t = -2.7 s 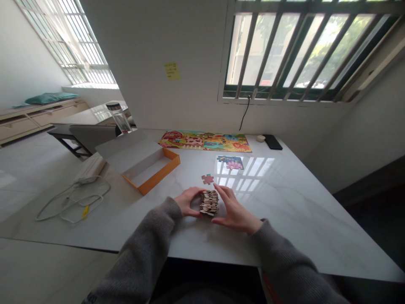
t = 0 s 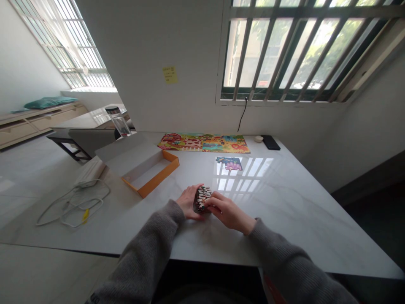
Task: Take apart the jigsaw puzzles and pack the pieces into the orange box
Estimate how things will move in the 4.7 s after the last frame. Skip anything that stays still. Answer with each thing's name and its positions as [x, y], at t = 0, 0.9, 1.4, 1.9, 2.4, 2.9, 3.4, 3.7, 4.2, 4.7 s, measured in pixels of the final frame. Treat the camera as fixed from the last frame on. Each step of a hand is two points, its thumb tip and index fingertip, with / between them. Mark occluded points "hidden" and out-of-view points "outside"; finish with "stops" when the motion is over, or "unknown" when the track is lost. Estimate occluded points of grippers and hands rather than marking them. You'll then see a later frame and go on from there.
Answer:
pink and dark blue jigsaw piece: [237, 166] [230, 180] [227, 187] [228, 192] [226, 182] [231, 175] [223, 183] [225, 181] [228, 178] [217, 200]
pink jigsaw piece with tan back: [229, 167] [227, 167] [218, 191] [219, 192] [218, 181] [228, 178] [222, 193] [219, 185] [222, 190] [222, 190]
blue jigsaw piece: [228, 160] [228, 160] [217, 181] [218, 181] [223, 172] stops
grey-blue jigsaw piece: [220, 160] [221, 159] [208, 180] [209, 179] [217, 169] stops
left hand: [203, 220]/[204, 185] [208, 215]/[206, 189] [209, 215]/[207, 190] [209, 215]/[208, 190] [209, 215]/[207, 190] [208, 215]/[208, 190] [209, 215]/[208, 190] [209, 215]/[209, 190] [210, 215]/[208, 189] [207, 217]/[208, 187]
right hand: [210, 208]/[204, 209] [231, 163]/[234, 158] [223, 190]/[222, 178] [228, 187]/[230, 181] [231, 182]/[231, 181] [236, 172]/[235, 174] [221, 183]/[226, 185] [224, 186]/[225, 190] [227, 179]/[224, 184] [219, 202]/[222, 204]

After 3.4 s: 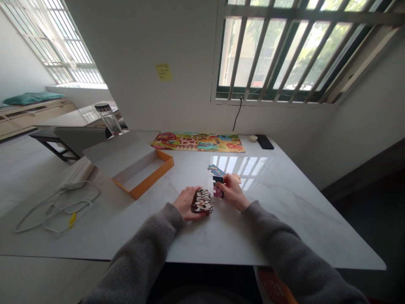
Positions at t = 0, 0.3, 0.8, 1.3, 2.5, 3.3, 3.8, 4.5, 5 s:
pink and dark blue jigsaw piece: [218, 183] [220, 181] [223, 178] [212, 201] hidden hidden hidden hidden hidden
pink jigsaw piece with tan back: [218, 193] [214, 184] [217, 190] [217, 190] [215, 194] [214, 200] [212, 206] hidden hidden
right hand: [217, 183]/[221, 184] [219, 185]/[220, 190] [222, 179]/[220, 183] [214, 202]/[218, 204] [218, 195]/[221, 193] [224, 198]/[217, 194] [214, 204]/[217, 205] [213, 207]/[216, 203] [218, 176]/[224, 173]

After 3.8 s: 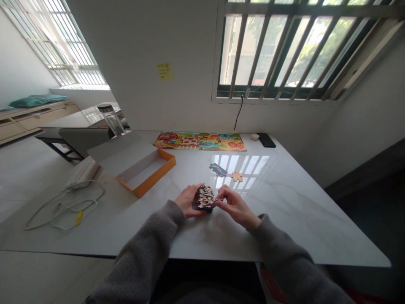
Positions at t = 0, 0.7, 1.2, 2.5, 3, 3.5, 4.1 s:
blue jigsaw piece: [221, 171] [221, 171] [221, 171] [210, 200] [209, 204] hidden hidden
right hand: [217, 201]/[219, 202] [215, 205]/[218, 201] [220, 174]/[226, 172] [214, 197]/[213, 193] [211, 205]/[210, 204] [211, 207]/[208, 184] [213, 207]/[207, 186]

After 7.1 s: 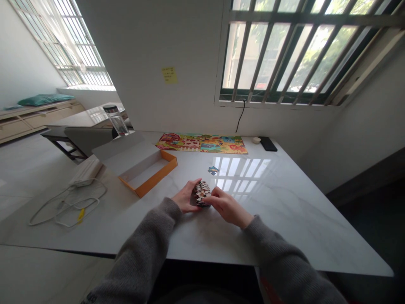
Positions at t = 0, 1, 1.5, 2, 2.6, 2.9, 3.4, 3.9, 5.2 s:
stack of jigsaw pieces: [201, 193] [202, 194] [203, 194] [202, 193] [203, 194] [203, 194] [205, 196] [183, 178] [184, 166]
orange box with hinged lid: [148, 173] [148, 173] [148, 173] [148, 173] [148, 173] [148, 173] [148, 173] [148, 173] [171, 182]
grey-blue jigsaw piece: [213, 171] [212, 170] [217, 175] [210, 200] hidden hidden hidden hidden hidden
left hand: [201, 209]/[202, 179] [202, 207]/[203, 180] [202, 206]/[203, 180] [201, 205]/[203, 179] [205, 209]/[203, 179] [205, 206]/[203, 181] [207, 207]/[207, 182] [188, 188]/[183, 167] [190, 170]/[182, 159]
right hand: [212, 204]/[202, 202] [211, 173]/[217, 170] [216, 175]/[215, 168] [211, 202]/[213, 204] [209, 206]/[213, 205] [213, 207]/[213, 198] [213, 203]/[207, 181] [214, 195]/[214, 176] [215, 196]/[212, 180]

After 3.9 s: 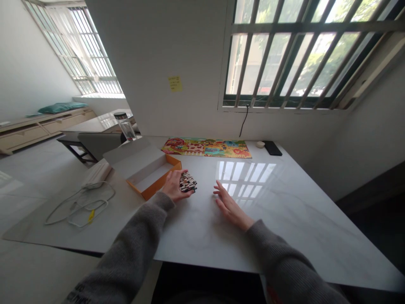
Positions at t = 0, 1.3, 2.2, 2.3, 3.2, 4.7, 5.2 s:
stack of jigsaw pieces: [187, 182] [186, 170] [187, 178] [186, 178] stops
orange box with hinged lid: [154, 176] [176, 185] stops
left hand: [192, 192]/[188, 171] [194, 174]/[186, 163] [193, 185]/[189, 171] [192, 186]/[188, 171] [188, 187]/[185, 173] [189, 188]/[186, 190] [189, 189]/[188, 191]
right hand: [217, 199]/[218, 181] [218, 200]/[216, 184] [204, 185]/[201, 175] [203, 185]/[200, 176] [204, 185]/[200, 183] [204, 190]/[192, 180] [202, 189]/[191, 180]

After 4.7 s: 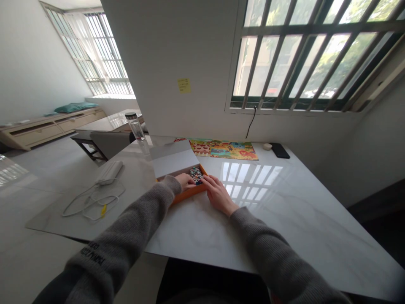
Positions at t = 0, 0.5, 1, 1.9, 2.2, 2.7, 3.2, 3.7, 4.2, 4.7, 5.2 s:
orange box with hinged lid: [182, 185] [182, 185] [182, 186] [182, 184] [182, 183] [176, 179] [175, 179] [162, 179] stops
left hand: [197, 188]/[193, 190] [196, 189]/[196, 191] [191, 186]/[191, 189] [199, 188]/[200, 190] [195, 189]/[196, 188] [184, 187]/[185, 187] [182, 189]/[182, 188] [192, 183]/[191, 180] [219, 172]/[216, 166] [218, 163]/[214, 156] [219, 164]/[216, 159]
right hand: [211, 190]/[200, 179] [209, 189]/[199, 180] [210, 192]/[200, 178] [209, 193]/[201, 178] [211, 192]/[207, 173] [207, 199]/[202, 180] [211, 197]/[206, 179] [224, 192]/[217, 186] [247, 179]/[247, 172] [254, 163]/[258, 158] unknown

